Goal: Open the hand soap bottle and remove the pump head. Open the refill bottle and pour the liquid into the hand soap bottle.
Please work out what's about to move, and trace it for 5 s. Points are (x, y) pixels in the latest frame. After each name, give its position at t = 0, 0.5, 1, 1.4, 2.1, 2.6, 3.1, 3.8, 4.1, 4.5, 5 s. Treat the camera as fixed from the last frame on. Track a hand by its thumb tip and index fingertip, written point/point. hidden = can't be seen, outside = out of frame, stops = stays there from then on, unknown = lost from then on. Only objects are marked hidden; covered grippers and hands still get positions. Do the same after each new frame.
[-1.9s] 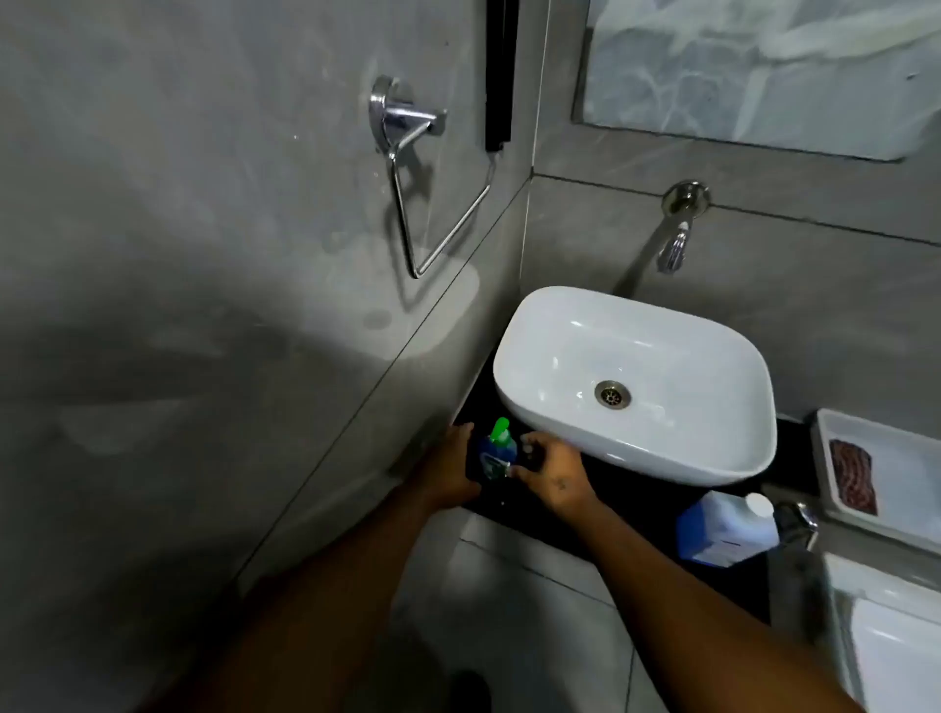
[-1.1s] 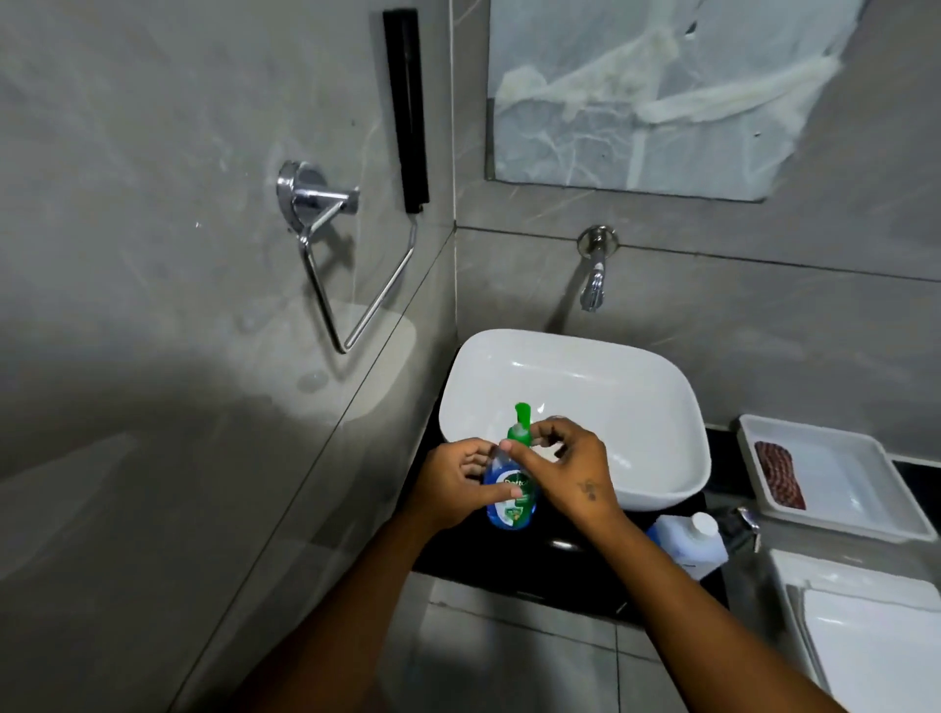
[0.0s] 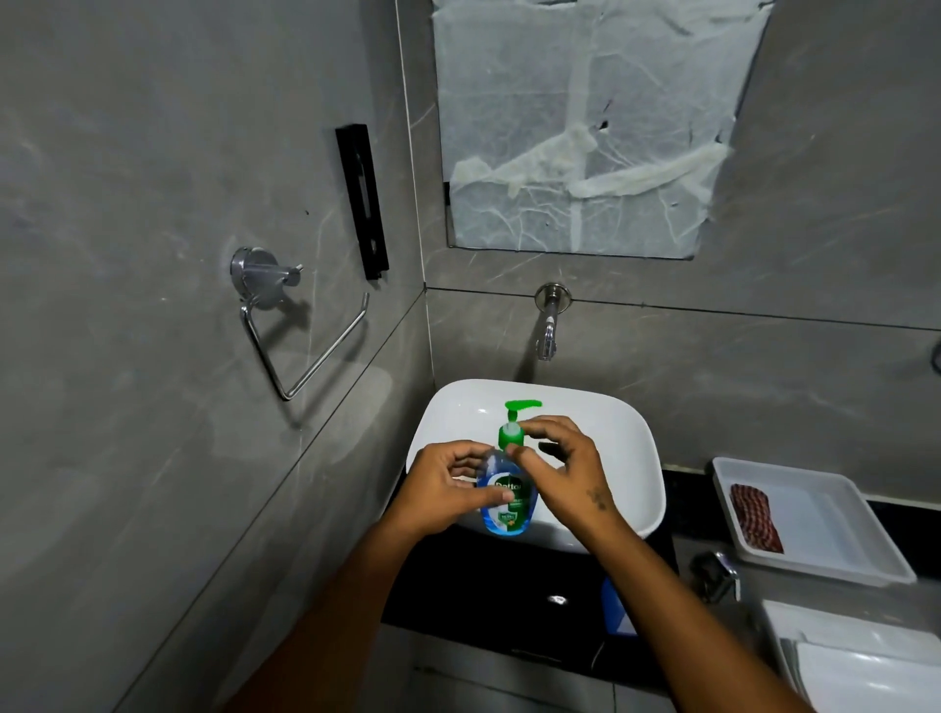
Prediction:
clear hand soap bottle with green label: (507, 497) (504, 497) (498, 494) (491, 493) (480, 503) (419, 599) (397, 616) (419, 585) stops
green pump head with tube: (512, 429) (514, 432) (510, 421) (525, 370) (563, 338) (492, 554) (466, 561) (470, 572) stops
translucent rectangular refill bottle: (617, 610) (617, 610) (617, 610) (617, 610) (617, 610) (617, 610) (617, 610) (617, 610) (617, 610) (617, 610) (646, 594)
left hand: (514, 489)/(504, 451) (514, 489)/(504, 452) (504, 486)/(497, 452) (498, 491)/(489, 459) (484, 504)/(475, 474) (417, 619)/(411, 571) (393, 637)/(390, 594) (415, 610)/(411, 573) (413, 606)/(411, 568) (438, 569)/(414, 520) (650, 620)/(635, 568)
right hand: (505, 446)/(516, 428) (506, 444)/(509, 417) (495, 431)/(503, 409) (507, 387)/(523, 360) (543, 355)/(568, 337) (488, 573)/(493, 550) (470, 572)/(477, 559) (449, 597)/(445, 588) (447, 593)/(443, 582) (535, 582)/(536, 562) (637, 563)/(675, 576)

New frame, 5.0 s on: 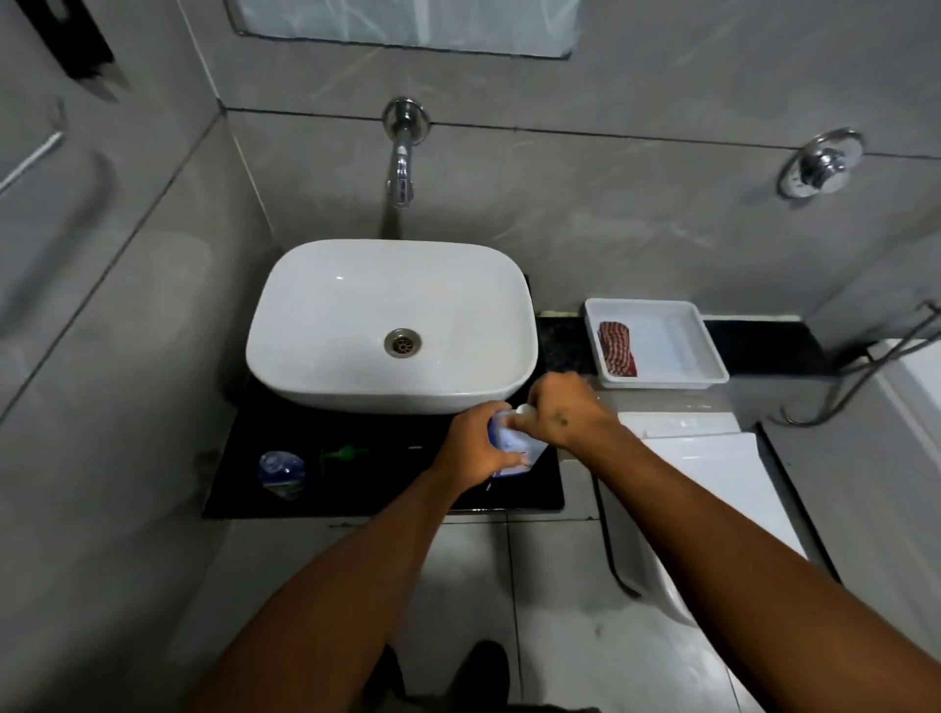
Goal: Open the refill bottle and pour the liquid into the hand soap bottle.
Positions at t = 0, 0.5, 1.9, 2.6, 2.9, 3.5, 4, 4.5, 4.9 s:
clear hand soap bottle with green label: (282, 475) (282, 475) (282, 475) (282, 475) (282, 475) (282, 475) (282, 475) (282, 465) (355, 415)
translucent rectangular refill bottle: (515, 442) (516, 449) (514, 401) (510, 415) (496, 426) (477, 440) (480, 436) (478, 452) (500, 398)
small white screw cap: (525, 415) (521, 417) (533, 354) (543, 364) (552, 406) (535, 445) (530, 451) stops
left hand: (519, 463)/(506, 419) (521, 464)/(507, 422) (523, 409)/(514, 358) (513, 425)/(503, 375) (503, 445)/(490, 391) (480, 462)/(465, 409) (444, 463)/(422, 370) (288, 499)/(283, 462) (369, 432)/(348, 387)
right hand: (505, 417)/(540, 421) (509, 419)/(532, 412) (541, 363)/(509, 349) (550, 379)/(522, 346) (548, 434)/(551, 408) (523, 473)/(517, 414) (490, 464)/(489, 408) (485, 484)/(486, 425) (500, 428)/(515, 354)

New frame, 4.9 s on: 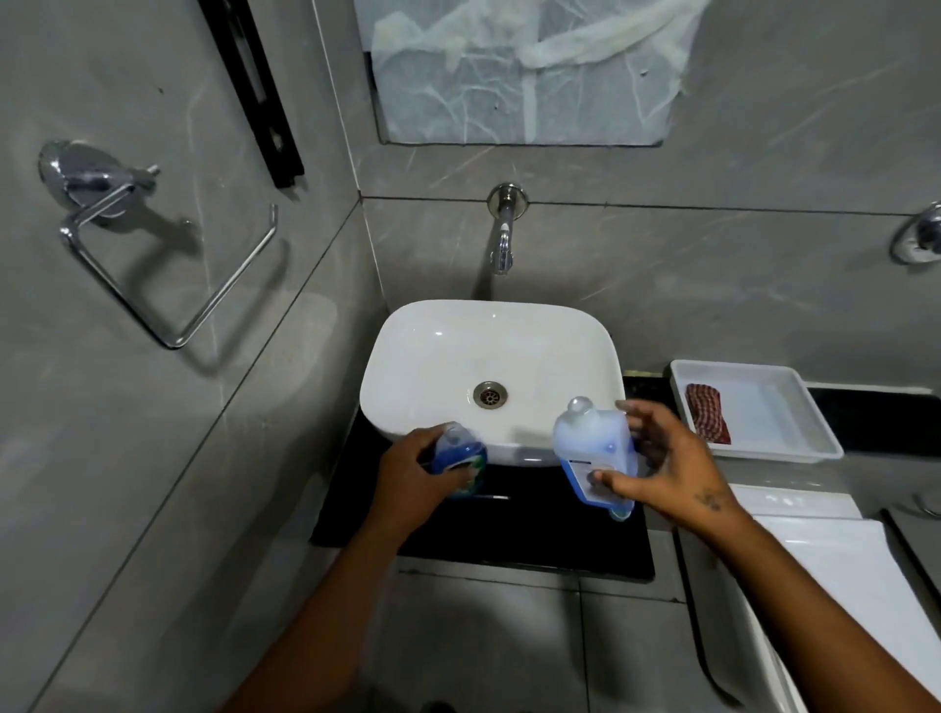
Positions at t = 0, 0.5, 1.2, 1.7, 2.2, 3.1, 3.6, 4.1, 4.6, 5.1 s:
clear hand soap bottle with green label: (457, 460) (546, 415) (552, 401) (554, 402) (551, 407) stops
translucent rectangular refill bottle: (595, 456) (662, 349) (654, 345) (656, 342) (658, 342) (664, 337) (663, 333) (664, 330) (664, 330) (653, 345)
left hand: (469, 477)/(452, 434) (563, 425)/(542, 387) (573, 408)/(549, 372) (574, 409)/(550, 375) (572, 415)/(547, 375) (568, 421)/(545, 386) stops
right hand: (597, 485)/(612, 414) (658, 391)/(663, 312) (664, 386)/(651, 302) (663, 382)/(651, 298) (667, 384)/(652, 295) (677, 373)/(657, 292) (679, 371)/(658, 290) (681, 366)/(659, 285) (681, 366)/(657, 284) (669, 381)/(648, 301)

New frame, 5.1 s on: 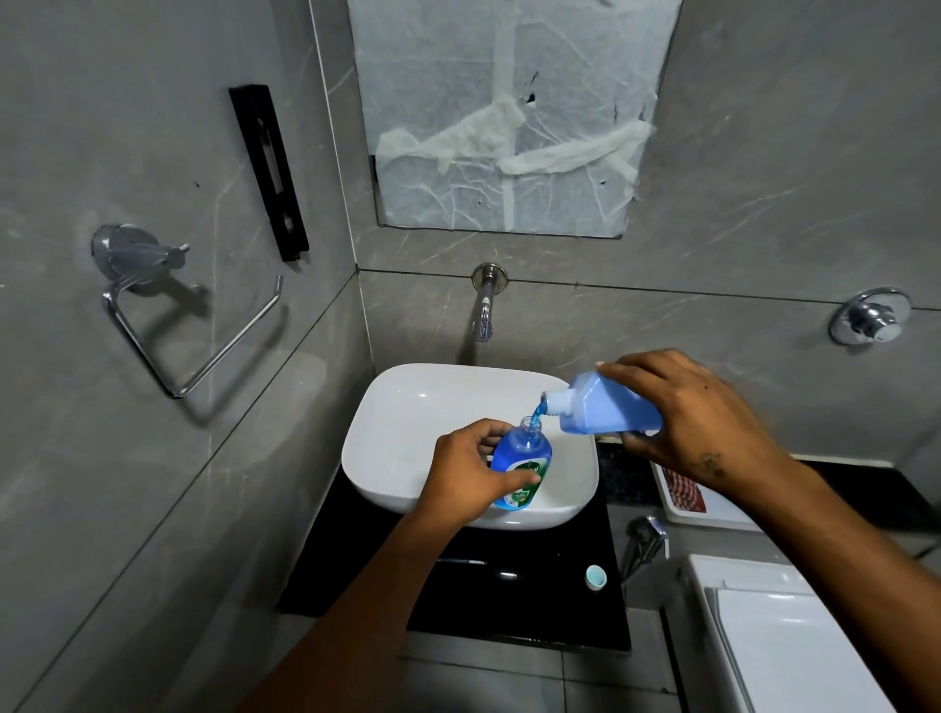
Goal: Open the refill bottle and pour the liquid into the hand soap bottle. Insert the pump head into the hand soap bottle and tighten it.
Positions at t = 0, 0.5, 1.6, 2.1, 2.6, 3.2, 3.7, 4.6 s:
clear hand soap bottle with green label: (520, 469) (515, 479) (416, 531) (320, 588) (356, 555) (441, 513) (429, 503) (441, 508)
green pump head with tube: hidden hidden hidden (394, 560) (410, 440) (434, 373) (432, 446) (440, 446)
translucent rectangular refill bottle: (606, 406) (597, 446) (543, 579) stops
left hand: (537, 479)/(519, 441) (529, 492)/(509, 452) (431, 549)/(414, 497) (331, 607)/(312, 558) (373, 572)/(350, 523) (443, 526)/(428, 479) (439, 504)/(425, 459) (452, 510)/(435, 464)
right hand: (626, 440)/(604, 368) (605, 483)/(602, 409) (509, 537)/(511, 509) (398, 559)/(400, 553) (402, 460)/(404, 432) (430, 393)/(433, 344) (425, 466)/(423, 429) (438, 462)/(437, 439)

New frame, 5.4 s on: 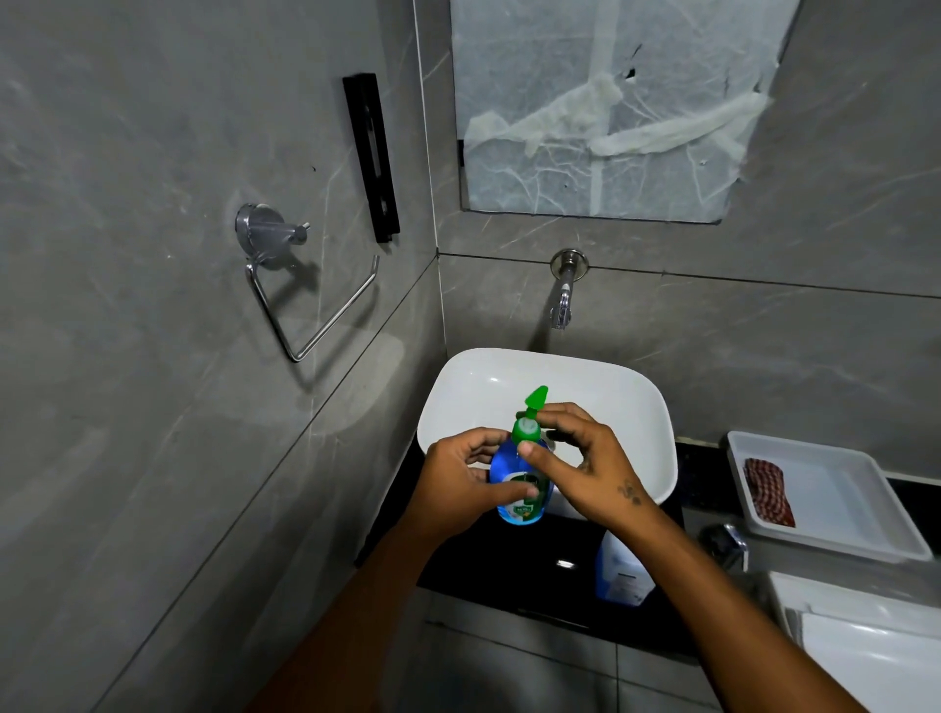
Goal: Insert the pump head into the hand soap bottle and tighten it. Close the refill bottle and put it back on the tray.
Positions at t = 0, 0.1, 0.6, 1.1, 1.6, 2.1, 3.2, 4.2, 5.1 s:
clear hand soap bottle with green label: (520, 484) (519, 484) (516, 479) (515, 475) (517, 472) (519, 475) (472, 499) (422, 520) (423, 521)
green pump head with tube: (528, 423) (528, 425) (521, 421) (519, 415) (530, 420) (528, 423) (474, 462) (421, 498) (417, 497)
translucent rectangular refill bottle: (622, 572) (622, 572) (622, 572) (622, 572) (622, 572) (622, 572) (622, 572) (622, 572) (634, 555)
left hand: (529, 486)/(514, 442) (527, 486)/(513, 441) (529, 479)/(519, 432) (525, 479)/(513, 433) (534, 478)/(522, 430) (534, 479)/(525, 431) (477, 514)/(471, 470) (421, 543)/(421, 506) (631, 594)/(612, 519)
right hand: (519, 445)/(521, 414) (518, 444)/(525, 416) (512, 444)/(519, 404) (514, 442)/(518, 405) (509, 440)/(521, 410) (511, 446)/(522, 420) (514, 473)/(505, 471) (445, 514)/(437, 516) (676, 601)/(674, 562)

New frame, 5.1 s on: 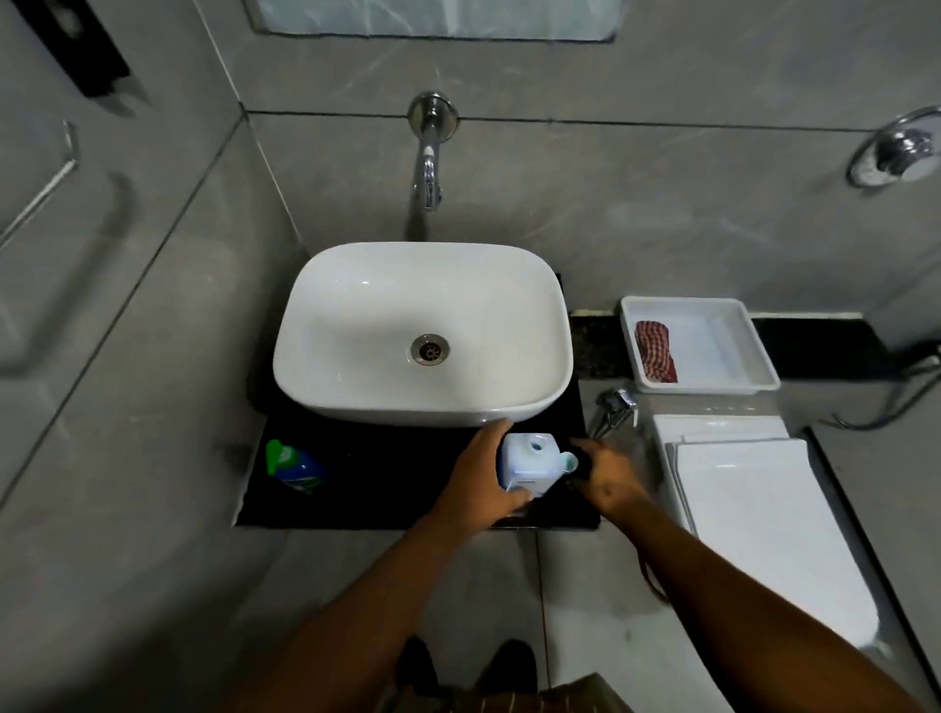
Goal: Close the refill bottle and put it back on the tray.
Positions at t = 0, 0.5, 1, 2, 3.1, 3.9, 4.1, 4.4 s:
translucent rectangular refill bottle: (531, 465) (530, 464) (528, 467) (519, 470) (753, 320) stops
small white screw cap: (568, 462) (578, 423) (538, 447) (527, 449) (769, 300) stops
left hand: (531, 498)/(509, 425) (529, 493)/(520, 435) (525, 490)/(518, 432) (521, 489)/(513, 438) (772, 329)/(743, 307) (758, 339)/(736, 306) (703, 334)/(687, 303) (647, 341)/(636, 316)
right hand: (575, 486)/(572, 448) (568, 430)/(573, 401) (542, 459)/(516, 427) (523, 460)/(534, 435) (785, 314)/(764, 326) (785, 313)/(774, 319) (757, 335)/(750, 343) (648, 343)/(666, 317)

